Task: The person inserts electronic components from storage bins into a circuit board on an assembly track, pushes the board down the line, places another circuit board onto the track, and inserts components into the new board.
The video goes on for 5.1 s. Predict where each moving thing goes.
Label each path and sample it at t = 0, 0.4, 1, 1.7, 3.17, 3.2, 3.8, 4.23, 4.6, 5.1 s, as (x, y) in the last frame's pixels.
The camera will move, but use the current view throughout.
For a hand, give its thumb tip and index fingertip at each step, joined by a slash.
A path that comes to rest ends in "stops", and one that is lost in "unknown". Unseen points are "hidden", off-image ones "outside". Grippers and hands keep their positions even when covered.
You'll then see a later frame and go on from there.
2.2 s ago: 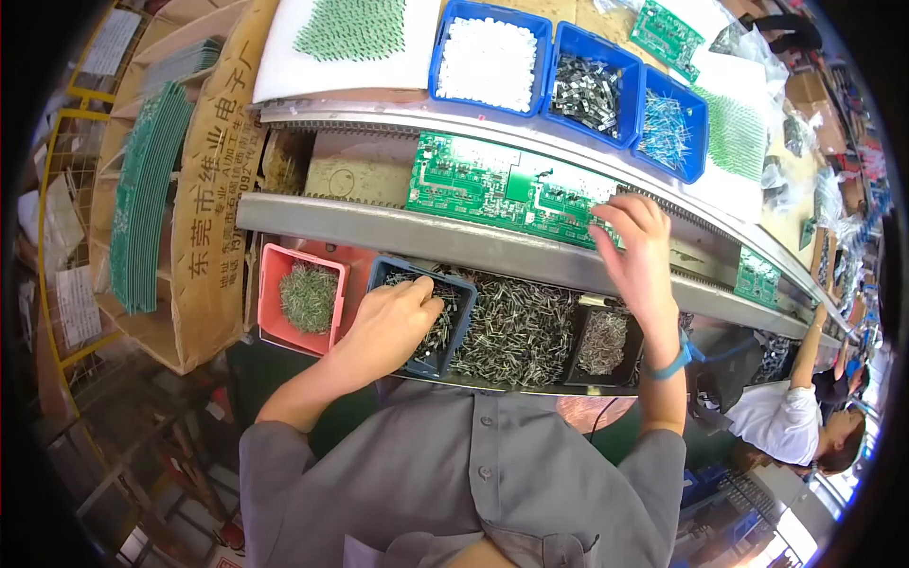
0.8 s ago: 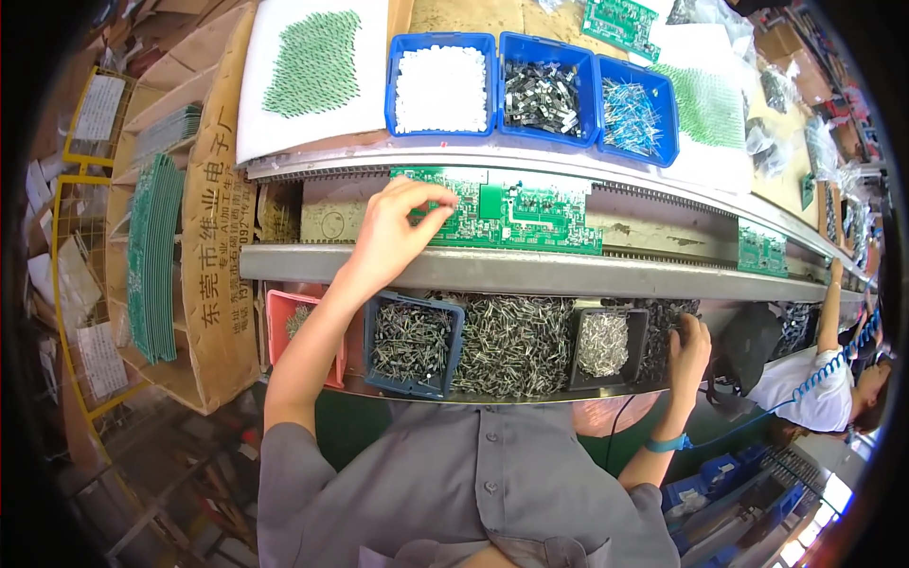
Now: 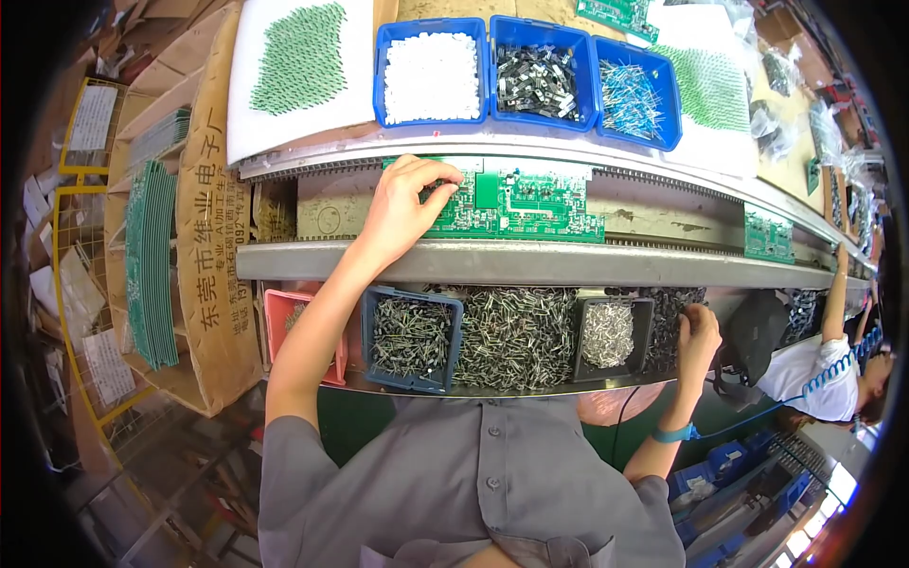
small black leaded component: hidden hidden hidden hidden hidden hidden hidden (430, 319) (490, 226) (563, 188)
left hand: (450, 186)/(456, 177) (449, 190)/(455, 180) (453, 198)/(460, 190) (421, 358)/(430, 332) (437, 346)/(437, 341) (437, 347)/(436, 340) (426, 333)/(434, 319) (430, 325)/(431, 312) (474, 238)/(482, 224) (552, 192)/(557, 187)
right hand: (683, 316)/(688, 311) (682, 319)/(686, 312) (687, 296)/(692, 288) (601, 228)/(595, 217) (598, 224)/(589, 219) (598, 224)/(588, 219) (599, 228)/(587, 218) (589, 229)/(579, 220) (603, 236)/(597, 217) (666, 331)/(677, 319)

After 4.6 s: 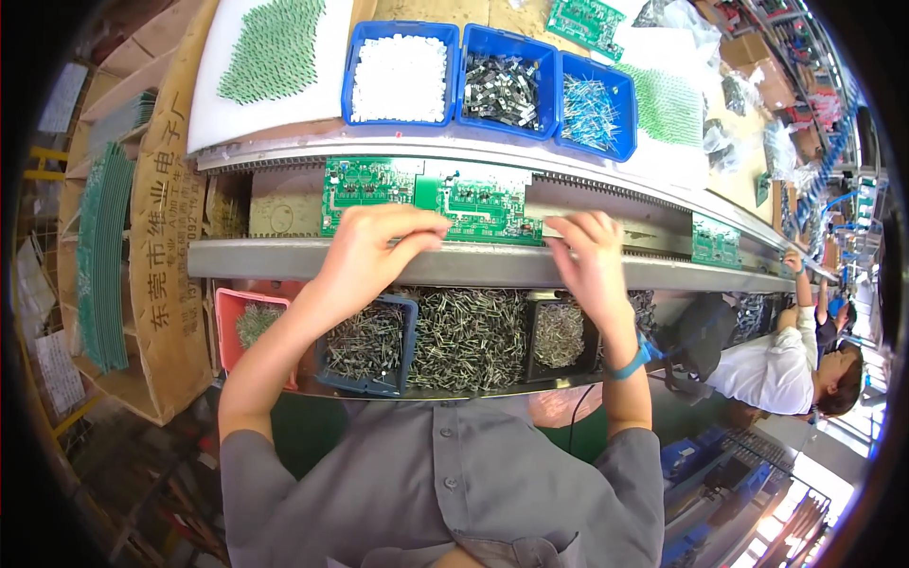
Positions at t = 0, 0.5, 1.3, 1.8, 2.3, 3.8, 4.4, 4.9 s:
small black leaded component: (449, 227) (520, 194) (519, 196) (518, 197) hidden hidden hidden hidden
left hand: (433, 238)/(441, 224) (509, 197)/(514, 193) (508, 198)/(512, 196) (506, 201)/(515, 198) (499, 207)/(513, 198) (270, 330)/(265, 322) (259, 325)/(255, 321) (255, 323)/(252, 318)
right hand: (556, 241)/(552, 223) (615, 334)/(626, 322) (616, 329)/(622, 325) (620, 333)/(627, 330) (631, 317)/(631, 312) (429, 214)/(423, 208) stops

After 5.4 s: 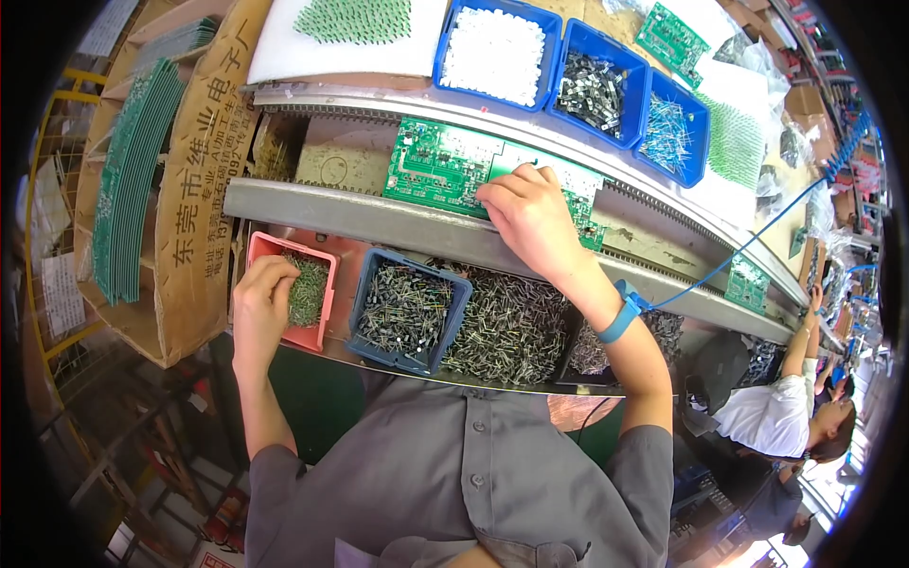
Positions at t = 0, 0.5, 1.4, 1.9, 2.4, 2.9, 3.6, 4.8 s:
left hand: (285, 276)/(293, 266) (282, 277)/(284, 267) (387, 223)/(387, 214) (445, 198)/(443, 191) (449, 199)/(448, 192) (449, 203)/(451, 193) (440, 207)/(441, 194) (289, 294)/(287, 292)
right hand: (491, 206)/(482, 200) (533, 221)/(529, 205) (603, 351)/(602, 347) (609, 353)/(606, 345) (617, 348)/(613, 342) (621, 349)/(617, 340) (620, 354)/(616, 351) (600, 288)/(603, 282)

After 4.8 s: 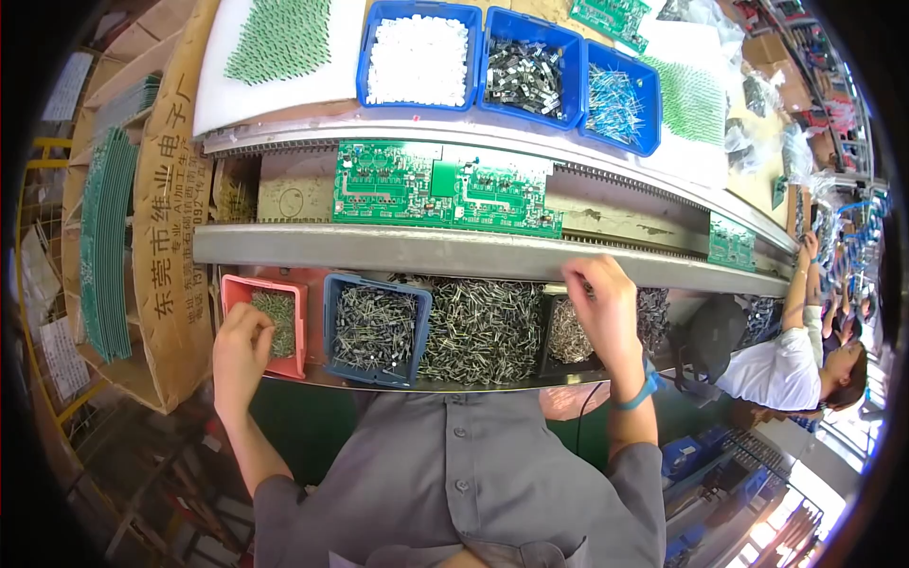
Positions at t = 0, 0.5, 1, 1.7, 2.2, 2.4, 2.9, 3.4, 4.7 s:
small green resistor: hidden (254, 330) (311, 299) (467, 316) (534, 223) (532, 222) (531, 223) (527, 223) hidden
left hand: (268, 328)/(265, 326) (259, 328)/(254, 327) (305, 300)/(302, 298) (458, 313)/(464, 311) (491, 364)/(496, 343) (481, 359)/(492, 339) (476, 353)/(484, 342) (476, 351)/(487, 342) (527, 342)/(531, 334)
right hand: (568, 276)/(569, 269) (509, 218)/(509, 215) (513, 220)/(507, 213) (477, 328)/(473, 307) (540, 232)/(538, 222) (539, 231)/(536, 221) (538, 234)/(535, 222) (534, 231)/(531, 221) (570, 323)/(575, 320)

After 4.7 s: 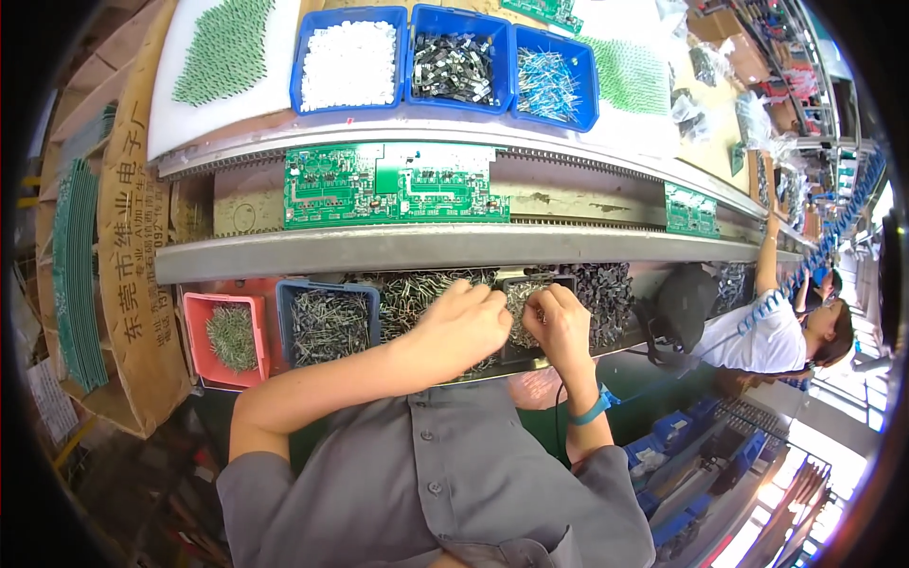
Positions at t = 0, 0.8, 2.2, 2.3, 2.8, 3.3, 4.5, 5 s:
left hand: (484, 330)/(487, 322) (527, 342)/(525, 333) (540, 339)/(540, 327) (539, 342)/(540, 332) (396, 269)/(402, 261) (303, 211)/(306, 203) (302, 228)/(308, 212) (293, 245)/(303, 207)
right hand: (529, 307)/(534, 304) (543, 280)/(539, 269) (485, 221)/(461, 205) (510, 229)/(494, 213) (535, 318)/(535, 312) (532, 319)/(534, 314) (535, 304)/(531, 298) (354, 214)/(347, 209)

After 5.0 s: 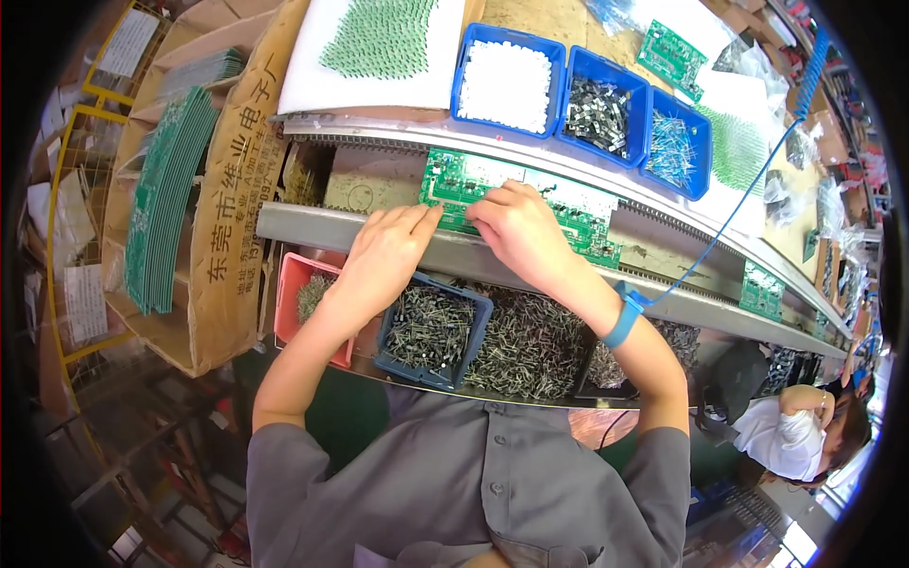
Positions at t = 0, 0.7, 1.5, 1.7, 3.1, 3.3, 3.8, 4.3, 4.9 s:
green circuit board: (523, 203) (523, 203) (523, 203) (528, 208) (758, 287) (750, 287) stops
green circuit board: hidden hidden hidden hidden (166, 150) (196, 135) (488, 209) (500, 204) (539, 194)
left hand: (417, 239)/(434, 206) (418, 236)/(431, 209) (386, 228)/(412, 199) (345, 224)/(371, 192) (169, 209)/(135, 178) (182, 218)/(142, 159) (464, 253)/(497, 182) (446, 231)/(461, 187) (317, 318)/(313, 305)
right hand: (480, 225)/(475, 219) (470, 225)/(463, 218) (428, 249)/(425, 224) (424, 243)/(415, 213) (728, 288)/(719, 279) (720, 278)/(714, 265) (588, 247)/(577, 231) (587, 239)/(580, 230) (618, 238)/(614, 227)

